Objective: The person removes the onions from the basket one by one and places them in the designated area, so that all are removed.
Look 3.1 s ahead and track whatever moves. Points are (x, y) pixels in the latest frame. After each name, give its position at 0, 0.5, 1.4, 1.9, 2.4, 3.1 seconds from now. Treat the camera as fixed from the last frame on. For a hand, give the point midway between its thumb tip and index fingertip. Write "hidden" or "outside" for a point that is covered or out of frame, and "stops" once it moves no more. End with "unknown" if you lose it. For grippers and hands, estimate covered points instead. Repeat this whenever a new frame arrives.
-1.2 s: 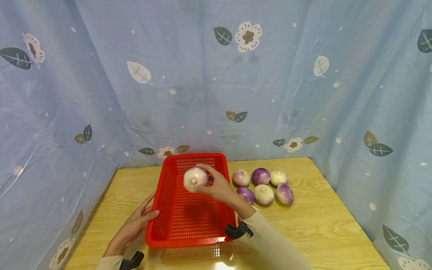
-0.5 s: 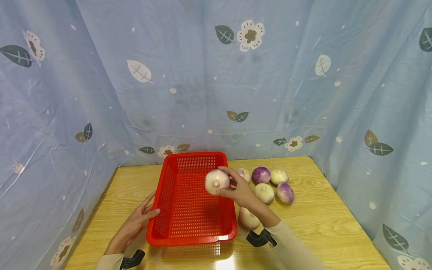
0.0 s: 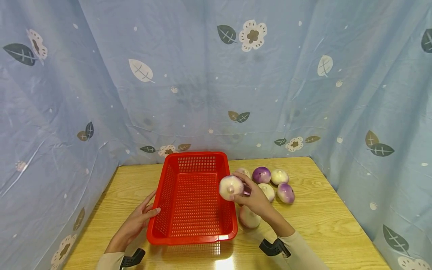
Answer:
large pale peeled onion: (231, 187) (243, 193) (262, 206) (273, 214) stops
right hand: (232, 186) (246, 192) (265, 205) (276, 212) stops

